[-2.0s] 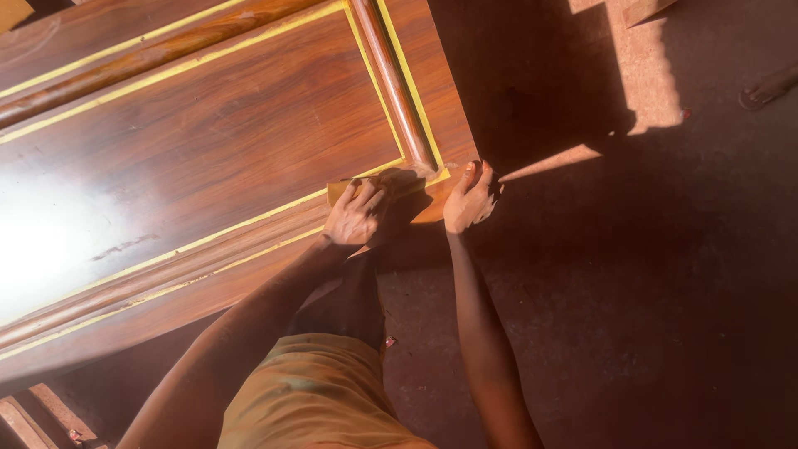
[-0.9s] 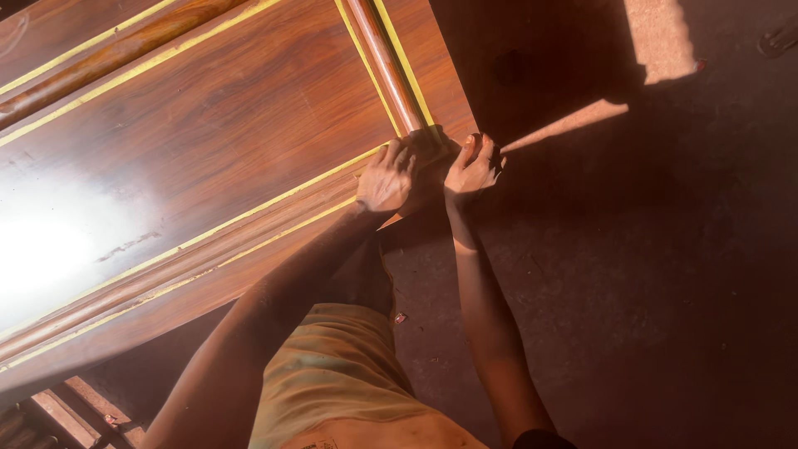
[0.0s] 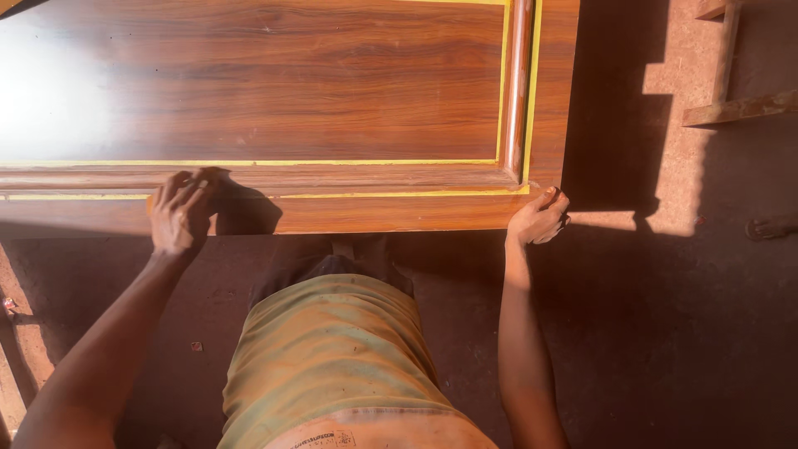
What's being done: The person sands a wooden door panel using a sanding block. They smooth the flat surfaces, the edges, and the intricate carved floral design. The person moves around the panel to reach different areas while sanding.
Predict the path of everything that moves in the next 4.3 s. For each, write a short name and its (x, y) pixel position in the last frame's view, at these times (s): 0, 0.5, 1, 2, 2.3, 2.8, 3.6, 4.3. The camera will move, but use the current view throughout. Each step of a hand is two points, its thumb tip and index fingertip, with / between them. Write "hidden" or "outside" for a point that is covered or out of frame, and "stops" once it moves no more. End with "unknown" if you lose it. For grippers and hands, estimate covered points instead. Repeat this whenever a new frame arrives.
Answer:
folded orange sandpaper piece: (160, 197) (461, 181) (399, 163) (230, 170) (191, 183) (459, 196) (503, 177) (512, 182)
left hand: (219, 194)/(226, 181) (434, 195)/(446, 167) (372, 179)/(392, 158) (238, 179)/(225, 170) (189, 186)/(190, 193) (381, 210)/(390, 166) (274, 108)/(264, 85) (285, 116)/(277, 90)
right hand: (550, 188)/(554, 192) (559, 184)/(563, 187) (555, 180)/(558, 181) (568, 172)/(575, 173) (426, 189)/(457, 154) (470, 187)/(470, 177) (515, 164)/(519, 204) (519, 174)/(510, 193)

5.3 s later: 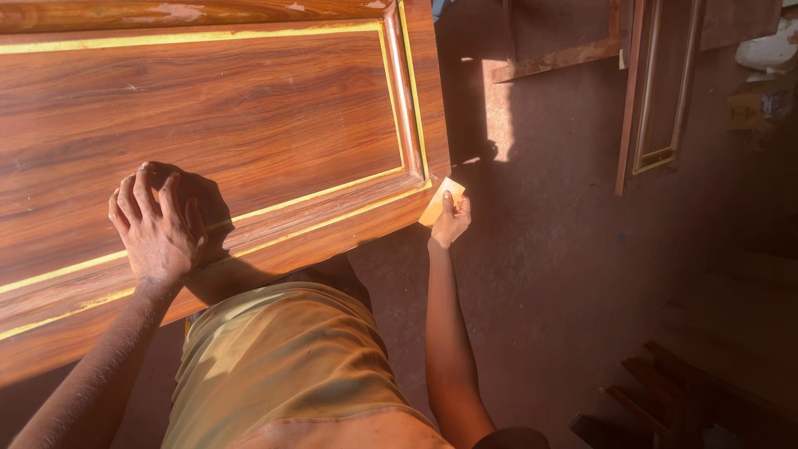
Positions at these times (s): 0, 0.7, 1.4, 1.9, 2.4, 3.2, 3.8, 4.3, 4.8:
folded orange sandpaper piece: (440, 201) (422, 178) (427, 118) (435, 100) (439, 30) (439, 41) (419, 32) (406, 23) (421, 29)
left hand: (192, 203)/(169, 181) (186, 261)/(146, 260) (211, 281)/(181, 277) (220, 278)/(194, 277) (228, 274)/(202, 272) (229, 267)/(205, 269) (226, 273)/(205, 271) (226, 272)/(204, 269) (228, 266)/(207, 267)
right hand: (447, 192)/(448, 192) (414, 181)/(414, 179) (412, 127)/(415, 128) (418, 94)/(419, 92) (424, 29)/(429, 33) (423, 20)/(428, 25) (416, 45)/(413, 23) (419, 60)/(412, 35) (426, 54)/(415, 38)

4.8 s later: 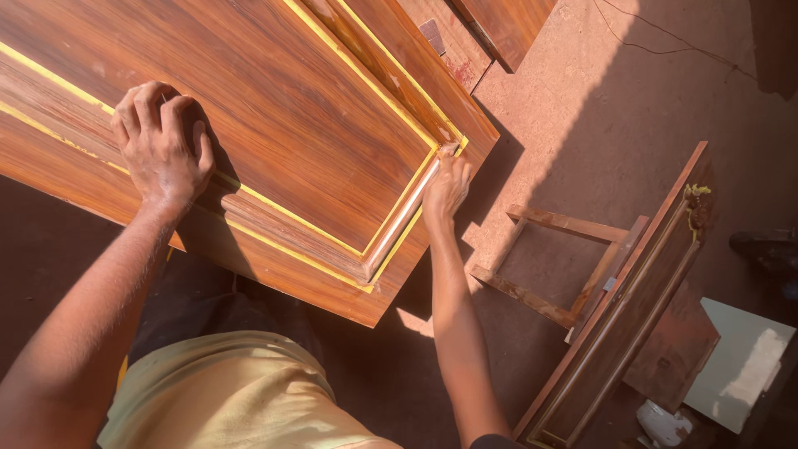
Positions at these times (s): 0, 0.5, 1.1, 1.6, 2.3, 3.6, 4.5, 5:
folded orange sandpaper piece: (454, 152) (448, 163) (400, 269) (424, 192) (440, 146) (381, 250) (374, 277) (367, 251)
left hand: (192, 134)/(180, 115) (184, 133)/(177, 110) (176, 134)/(169, 113) (170, 129)/(164, 107) (163, 135)/(158, 115) (163, 123)/(155, 134) (165, 120)/(162, 142) (118, 119)/(118, 143)
right hand: (445, 167)/(446, 153) (441, 165)/(446, 154) (408, 258)/(403, 255) (417, 186)/(418, 187) (432, 144)/(437, 156) (370, 231)/(375, 235) (365, 257)/(366, 260) (361, 237)/(364, 243)

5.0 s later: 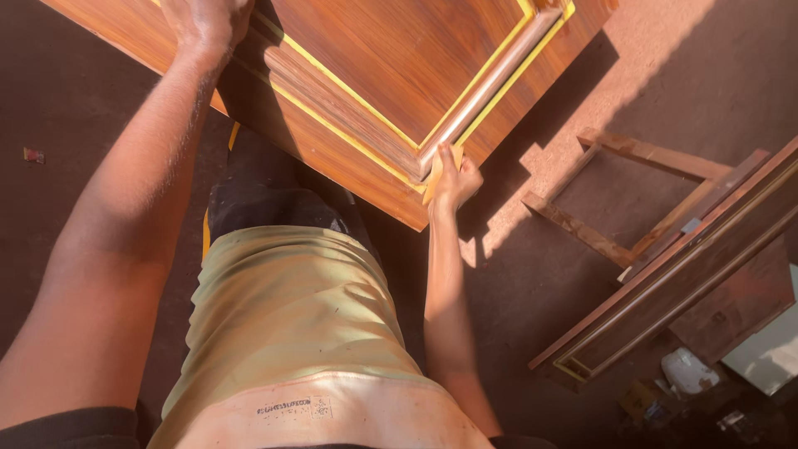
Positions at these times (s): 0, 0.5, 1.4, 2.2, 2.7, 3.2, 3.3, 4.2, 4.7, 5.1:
folded orange sandpaper piece: (443, 168) (442, 168) (458, 175) (455, 220) (298, 228) (231, 193) (235, 140) (158, 156) (142, 113) (110, 93)
right hand: (440, 151)/(441, 159) (445, 146)/(443, 156) (451, 170)/(455, 157) (469, 215)/(464, 224) (317, 237)/(307, 233) (327, 196)/(328, 194) (335, 104)/(337, 104) outside outside outside

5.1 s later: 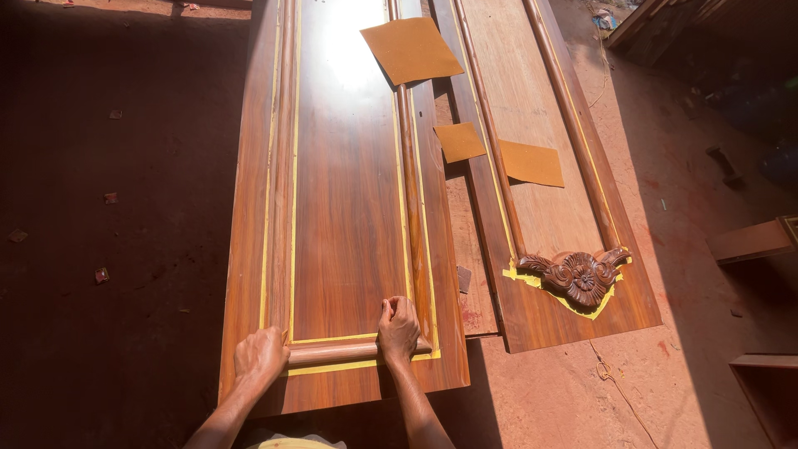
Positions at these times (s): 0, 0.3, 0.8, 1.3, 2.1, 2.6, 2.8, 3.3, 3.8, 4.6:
folded orange sandpaper piece: (279, 337) (279, 339) (289, 329) (316, 324) (316, 337) (313, 340) (316, 325) (311, 331) (316, 344) (368, 390)
left hand: (274, 345)/(271, 348) (281, 347)/(271, 347) (296, 335)/(286, 332) (327, 330)/(312, 332) (330, 338)/(310, 343) (328, 340)/(312, 343) (328, 336)/(311, 343) (321, 337)/(308, 342) (328, 351)/(316, 348) (234, 444)/(235, 433)
right hand: (387, 303)/(389, 308) (385, 298)/(388, 303) (415, 297)/(418, 301) (448, 310)/(451, 318) (447, 309)/(451, 317) (449, 313)/(453, 320) (448, 317)/(452, 324) (450, 315)/(455, 323) (456, 320)/(459, 326) (353, 394)/(373, 397)

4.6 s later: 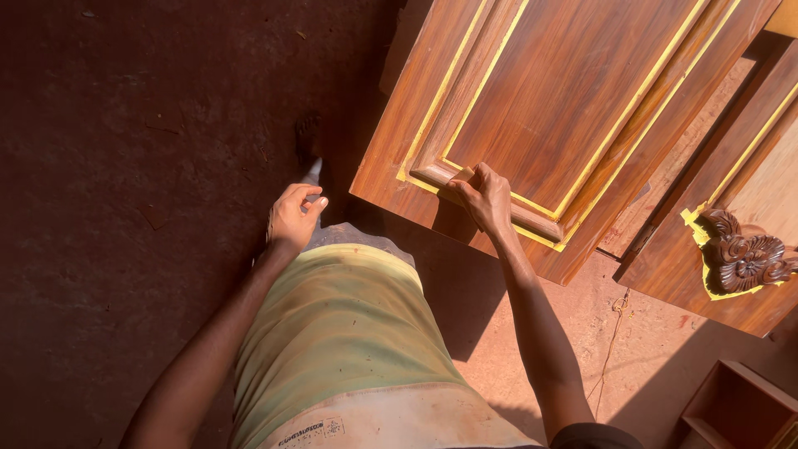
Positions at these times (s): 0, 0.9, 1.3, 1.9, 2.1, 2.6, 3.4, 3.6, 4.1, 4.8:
folded orange sandpaper piece: (464, 178) (440, 193) (429, 194) (424, 195) (416, 181) (434, 171) (451, 116) (362, 146) (383, 147) (419, 131)
left hand: (325, 199)/(320, 190) (322, 208)/(319, 202) (321, 211)/(319, 203) (317, 209)/(317, 201) (316, 211)/(318, 203) (317, 205)/(318, 197) (330, 185)/(332, 180) (347, 166)/(347, 160) (376, 151)/(386, 130) (403, 143)/(419, 121)
right hand: (448, 179)/(467, 186) (431, 190)/(447, 195) (419, 190)/(432, 187) (411, 187)/(427, 185) (409, 183)/(421, 182) (421, 163)/(434, 170) (435, 110)/(442, 119) (370, 151)/(374, 139) (394, 192)/(390, 183) (502, 138)/(507, 138)

